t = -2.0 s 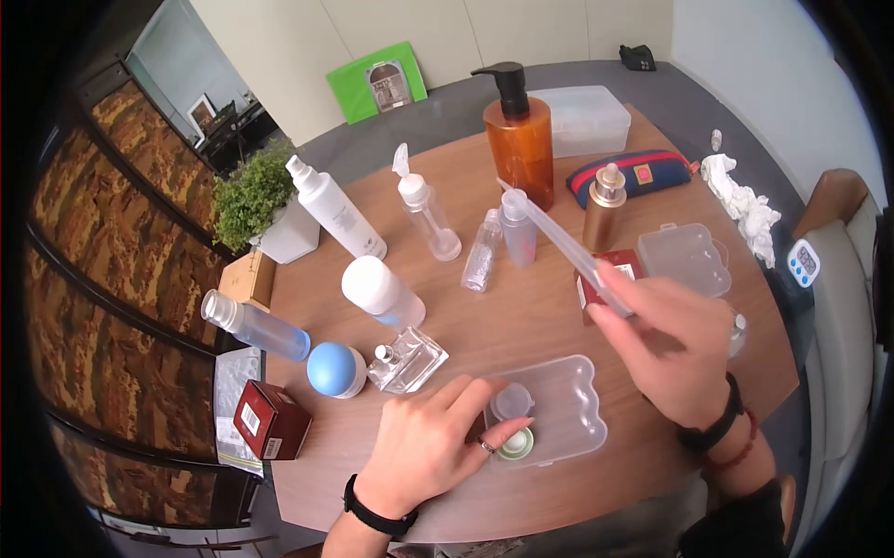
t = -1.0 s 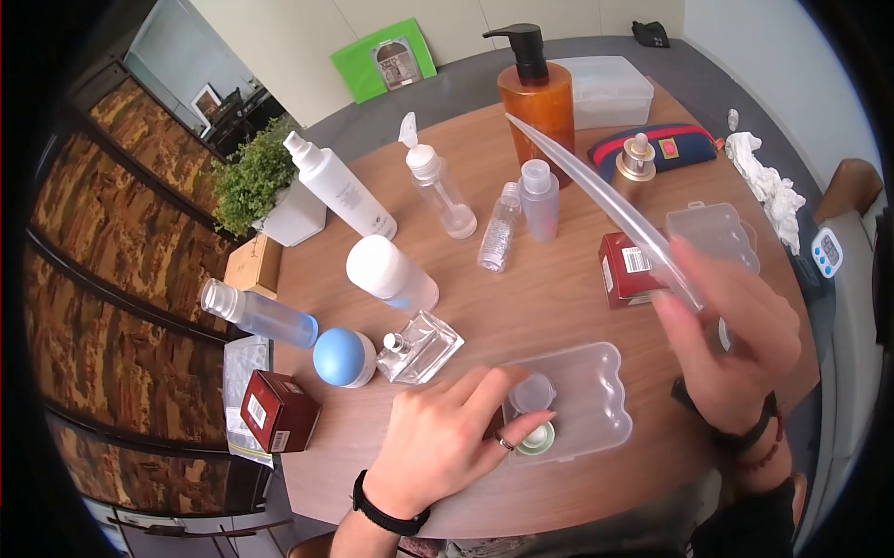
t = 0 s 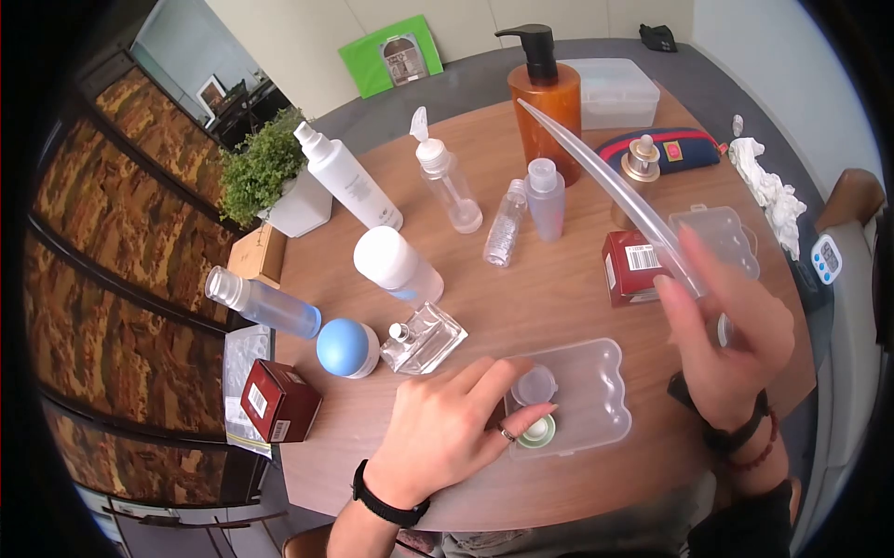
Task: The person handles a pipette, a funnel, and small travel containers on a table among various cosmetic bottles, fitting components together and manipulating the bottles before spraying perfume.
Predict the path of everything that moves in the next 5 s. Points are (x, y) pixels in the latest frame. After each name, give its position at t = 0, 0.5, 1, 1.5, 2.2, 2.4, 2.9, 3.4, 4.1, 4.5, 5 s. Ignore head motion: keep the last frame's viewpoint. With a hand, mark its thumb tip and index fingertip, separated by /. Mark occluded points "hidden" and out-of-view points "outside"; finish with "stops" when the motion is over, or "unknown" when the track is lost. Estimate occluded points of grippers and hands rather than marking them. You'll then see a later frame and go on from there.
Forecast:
clear plastic pipette: (631, 204) (627, 217) (614, 241) (630, 208) (603, 225) (632, 210) (618, 222) (612, 196) (590, 234) (593, 239) (598, 290)
frosted travel bottle: (546, 201) (546, 201) (546, 201) (546, 201) (546, 201) (536, 198) (589, 215) stops
left hand: (548, 409)/(519, 376) (544, 411)/(523, 374) (547, 414)/(532, 366) (549, 429)/(537, 361) (544, 416)/(531, 364) stops
right hand: (666, 287)/(680, 233) (659, 292)/(667, 239) (658, 297)/(670, 242) (672, 301)/(683, 244) (649, 310)/(654, 266) (649, 302)/(654, 251) (646, 308)/(650, 254) (655, 304)/(661, 254) (633, 317)/(633, 274) (632, 321)/(636, 274) (614, 336)/(619, 296)

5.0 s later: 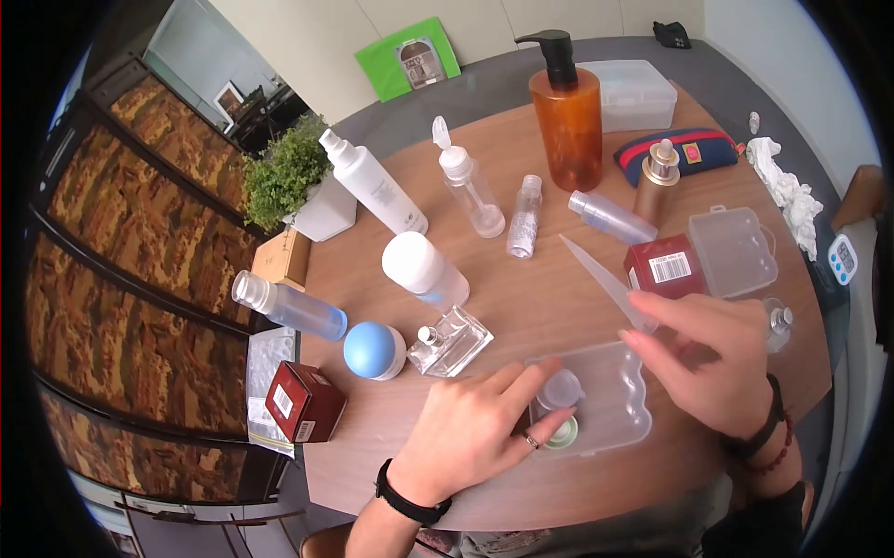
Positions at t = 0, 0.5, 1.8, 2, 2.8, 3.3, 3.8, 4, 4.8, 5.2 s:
clear plastic pipette: (620, 293) (621, 288) (709, 341) (658, 372) (694, 377) (696, 402) (650, 398) (628, 401) (636, 396) (639, 407)
right hand: (635, 338)/(640, 298) (641, 339)/(640, 297) (768, 330)/(765, 270) (709, 343)/(704, 299) (705, 372)/(695, 419) (774, 362)/(748, 392) (792, 455)/(752, 337) (733, 476)/(683, 379) (675, 456)/(672, 386) (733, 455)/(729, 403)

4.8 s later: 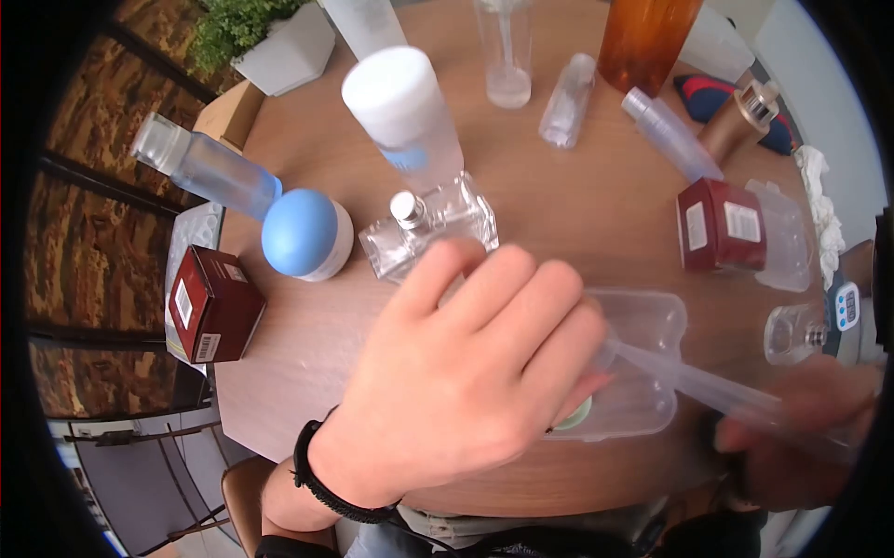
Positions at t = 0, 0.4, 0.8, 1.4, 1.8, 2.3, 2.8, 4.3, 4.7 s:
clear plastic pipette: (735, 398) (712, 406) (731, 415) (709, 420) (687, 411) (740, 441) (757, 440) (737, 425) (739, 433)
left hand: (576, 377)/(572, 316) (569, 384)/(574, 328) (570, 383)/(578, 328) (569, 388)/(573, 330) (562, 384)/(571, 331) (576, 380)/(582, 332) (576, 382)/(579, 331) stops
right hand: (779, 502)/(784, 396) (804, 497)/(815, 431) (738, 493)/(814, 446) (705, 499)/(768, 459) (660, 487)/(723, 447) (685, 486)/(750, 450) (687, 483)/(766, 438) (699, 474)/(759, 437) (708, 485)/(756, 456)

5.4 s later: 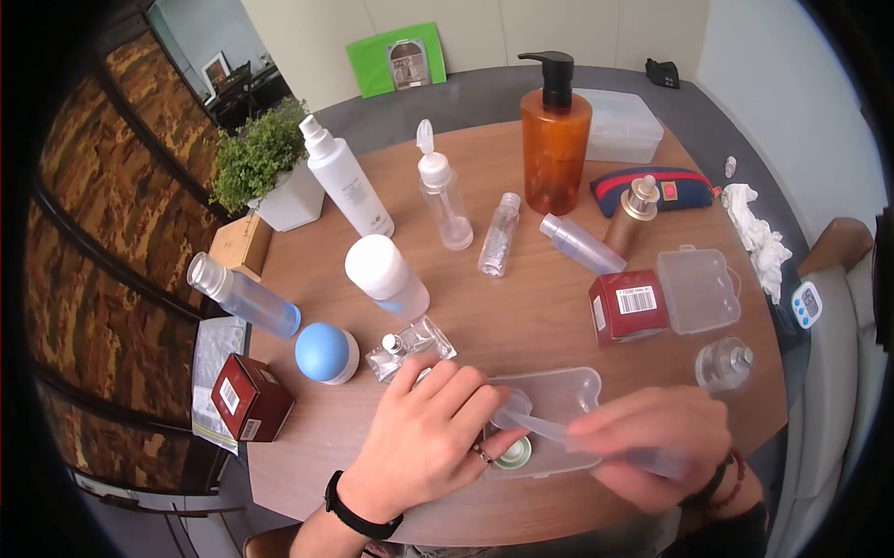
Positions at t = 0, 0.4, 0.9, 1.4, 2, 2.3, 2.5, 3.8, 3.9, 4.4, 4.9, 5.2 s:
clear plastic pipette: (576, 439) (582, 441) (607, 442) (571, 444) (588, 435) (654, 404) (680, 401) (652, 374) (646, 379) (650, 394) (597, 428) (565, 432)
left hand: (510, 436)/(499, 400) (509, 435)/(498, 401) (507, 435)/(496, 399) (506, 434)/(498, 400) (511, 430)/(493, 395) (539, 434)/(525, 391) (532, 432)/(525, 379) (516, 455)/(534, 360) (522, 457)/(542, 366) (493, 439)/(510, 363) (496, 441)/(501, 401) (503, 444)/(498, 406)
right hand: (590, 473)/(597, 449) (597, 479)/(604, 449) (625, 488)/(634, 442) (565, 465)/(563, 431) (601, 479)/(614, 438) (679, 445)/(697, 439) (775, 467)/(722, 413) (748, 369)/(696, 341) (742, 385)/(686, 358) (724, 415)/(698, 380) (623, 459)/(634, 411) (566, 474)/(585, 429)

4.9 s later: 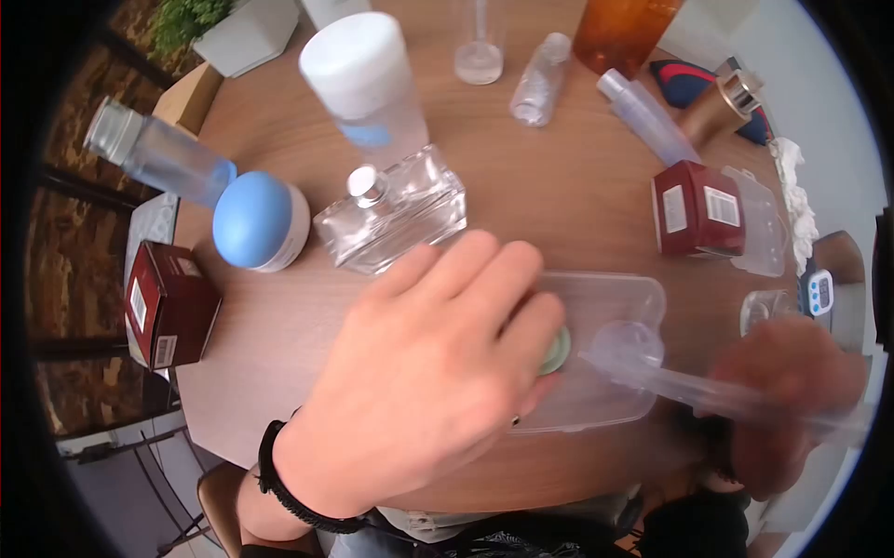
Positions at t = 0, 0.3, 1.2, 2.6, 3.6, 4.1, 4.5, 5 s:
clear plastic pipette: (719, 396) (664, 393) (673, 424) (680, 452) (692, 440) (687, 457) (679, 452) (676, 457)
left hand: (518, 380)/(542, 319) (528, 387)/(536, 328) (538, 389)/(554, 325) (546, 388)/(562, 314) (548, 385)/(555, 309) (539, 379)/(549, 309) (543, 378)/(551, 309) (536, 379)/(552, 308)
right hand: (761, 453)/(778, 379) (658, 464)/(698, 393) (668, 494)/(701, 438) (645, 459)/(674, 439) (647, 442)/(679, 422) (645, 450)/(671, 433) (640, 446)/(668, 430) (636, 445)/(665, 433)

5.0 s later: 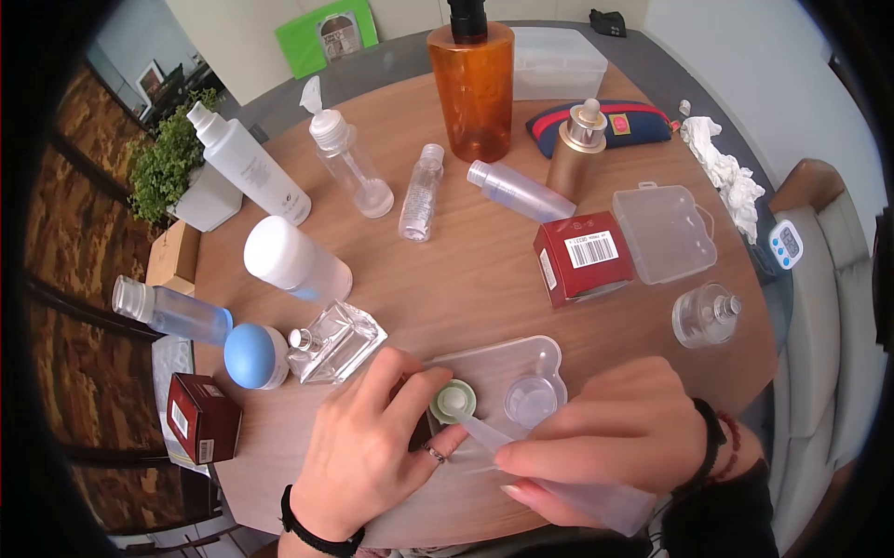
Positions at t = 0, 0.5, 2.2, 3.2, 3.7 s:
clear plastic pipette: (545, 477) (544, 478) (605, 370) (665, 344) (652, 346)
left hand: (457, 432)/(444, 382) (456, 433)/(440, 380) (437, 416)/(451, 362) (429, 423)/(453, 380) (447, 429)/(457, 369)
right hand: (519, 470)/(501, 460) (524, 476)/(505, 465) (648, 411)/(642, 381) (734, 426)/(732, 409) (705, 404)/(702, 388)

